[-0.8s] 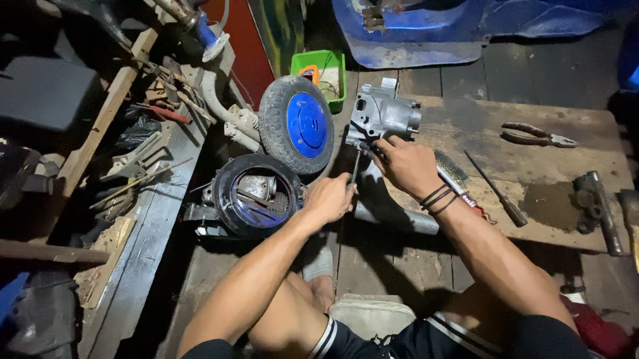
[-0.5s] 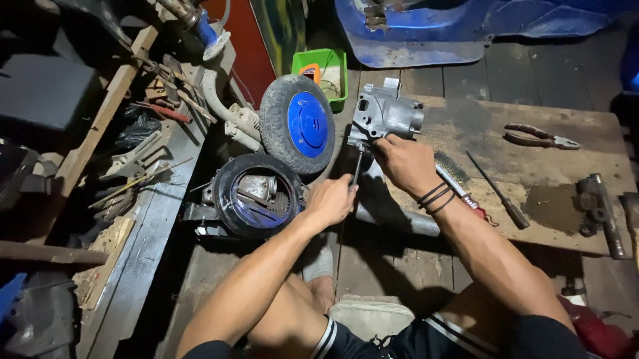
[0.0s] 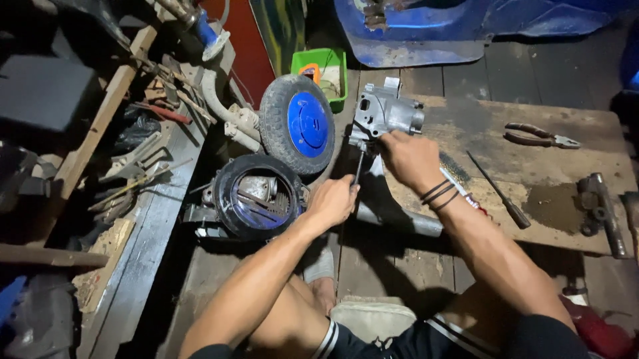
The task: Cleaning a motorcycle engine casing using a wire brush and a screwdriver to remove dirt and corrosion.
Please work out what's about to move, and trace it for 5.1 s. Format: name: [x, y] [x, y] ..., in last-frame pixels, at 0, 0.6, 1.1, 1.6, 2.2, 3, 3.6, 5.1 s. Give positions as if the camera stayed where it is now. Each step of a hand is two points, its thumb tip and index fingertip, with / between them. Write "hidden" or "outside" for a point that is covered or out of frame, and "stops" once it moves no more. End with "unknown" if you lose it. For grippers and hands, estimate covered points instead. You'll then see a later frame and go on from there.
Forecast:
right hand: [381, 150]/[384, 143] [372, 156]/[378, 155] [383, 152]/[384, 144] [383, 155]/[386, 149] [395, 156]/[394, 152] [396, 129]/[401, 121] [392, 133]/[395, 123] [392, 121]/[386, 118]

